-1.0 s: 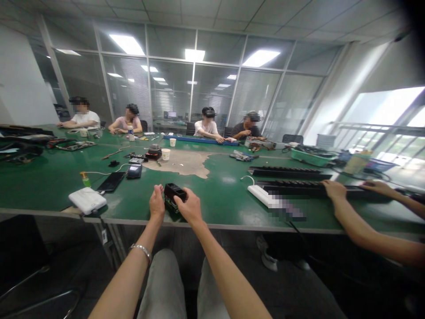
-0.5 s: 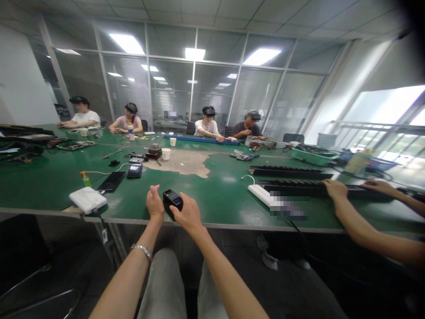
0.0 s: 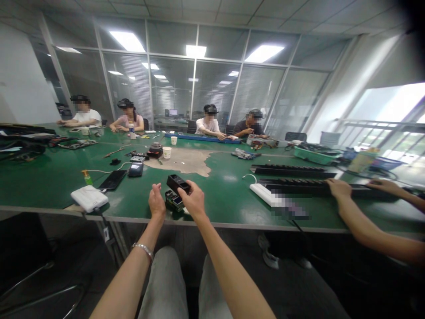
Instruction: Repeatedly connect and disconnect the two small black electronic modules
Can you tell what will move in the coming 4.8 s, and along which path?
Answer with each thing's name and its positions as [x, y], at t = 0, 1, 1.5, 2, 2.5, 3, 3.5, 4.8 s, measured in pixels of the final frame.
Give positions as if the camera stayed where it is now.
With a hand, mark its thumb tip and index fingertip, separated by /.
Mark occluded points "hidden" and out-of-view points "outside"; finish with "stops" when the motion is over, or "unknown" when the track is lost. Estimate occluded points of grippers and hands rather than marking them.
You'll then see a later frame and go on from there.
black plastic module casing: [179, 184] [186, 190] [175, 191] [174, 199] [175, 199] [185, 188] [184, 191] [175, 201]
right hand: [181, 190]/[186, 182] [189, 193]/[193, 186] [179, 196]/[183, 186] [177, 206]/[182, 192] [177, 203]/[181, 195] [188, 194]/[190, 186] [187, 197]/[192, 186] [177, 208]/[182, 195]

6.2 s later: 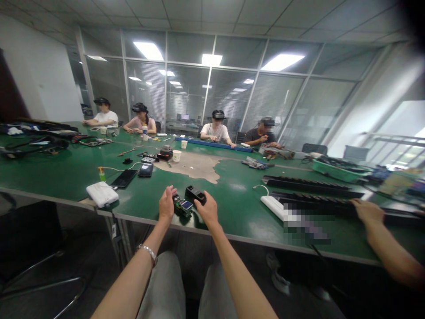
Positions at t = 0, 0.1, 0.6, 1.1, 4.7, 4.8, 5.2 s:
black plastic module casing: [195, 195] [196, 195] [186, 194] [184, 200] [182, 201] [181, 201] [187, 188]
right hand: [198, 199]/[203, 190] [198, 200]/[204, 191] [192, 197]/[196, 189] [187, 205]/[192, 194] [182, 208]/[192, 197] [182, 207]/[188, 201] [191, 192]/[196, 186]

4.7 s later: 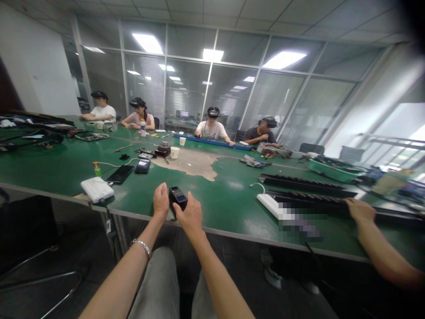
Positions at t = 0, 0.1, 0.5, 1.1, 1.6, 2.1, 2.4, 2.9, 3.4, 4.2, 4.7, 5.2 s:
black plastic module casing: [178, 198] [177, 197] [183, 184] [195, 193] [195, 188] [179, 192] [178, 199] [181, 194] [198, 187] [199, 192] [188, 188] [181, 190]
right hand: [177, 205]/[187, 194] [177, 203]/[184, 197] [187, 188]/[192, 183] [195, 199]/[202, 191] [196, 193]/[202, 188] [180, 199]/[185, 191] [178, 207]/[183, 197] [180, 200]/[186, 194] [198, 192]/[204, 186] [200, 199]/[207, 192] [189, 192]/[193, 187] [181, 195]/[186, 193]

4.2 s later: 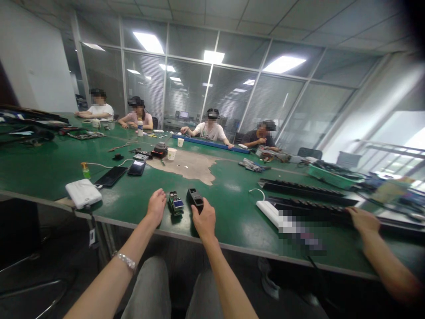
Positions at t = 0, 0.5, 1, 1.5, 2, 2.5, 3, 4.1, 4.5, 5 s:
black plastic module casing: [195, 198] [182, 194] [174, 197] [175, 200] [189, 189] [192, 197] [188, 192] [172, 200] [180, 187] [191, 197]
right hand: [196, 206]/[203, 198] [183, 199]/[188, 194] [174, 203]/[180, 200] [174, 205]/[180, 201] [189, 194]/[193, 189] [192, 203]/[203, 193] [190, 198]/[196, 190] [173, 207]/[179, 196] [181, 193]/[185, 186] [191, 203]/[200, 194]

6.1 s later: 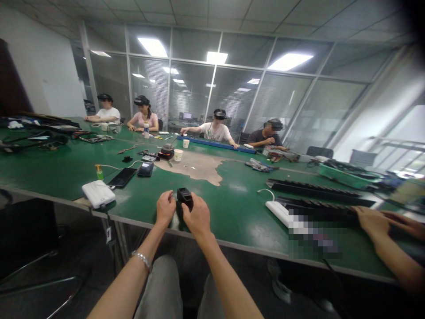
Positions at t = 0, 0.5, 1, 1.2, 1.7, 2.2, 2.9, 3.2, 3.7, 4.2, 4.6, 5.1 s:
black plastic module casing: [185, 198] [184, 203] [191, 193] [202, 190] [201, 198] [192, 193] [187, 199] [186, 203] [187, 200] [203, 196] stops
right hand: [186, 204]/[191, 193] [186, 210]/[190, 198] [193, 195]/[198, 189] [203, 195]/[208, 188] [202, 206]/[211, 195] [194, 198]/[199, 189] [189, 207]/[192, 195] [188, 213]/[189, 201] [188, 208]/[190, 197] [205, 203]/[208, 193] [206, 207]/[213, 196] [206, 203]/[211, 194]

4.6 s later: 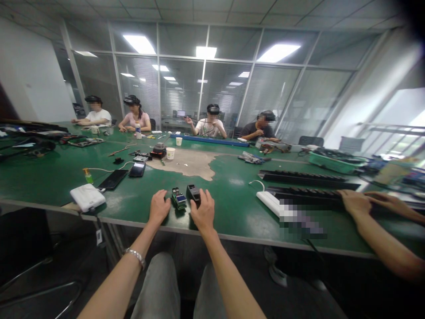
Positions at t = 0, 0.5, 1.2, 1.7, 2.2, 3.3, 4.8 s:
black plastic module casing: [193, 194] [193, 191] [176, 195] [175, 197] [188, 188] [190, 189] [175, 197]
right hand: [194, 201]/[201, 190] [194, 198]/[199, 188] [178, 203]/[182, 191] [177, 205]/[182, 192] [189, 194]/[195, 184] [191, 193]/[196, 185] [176, 200]/[179, 190]

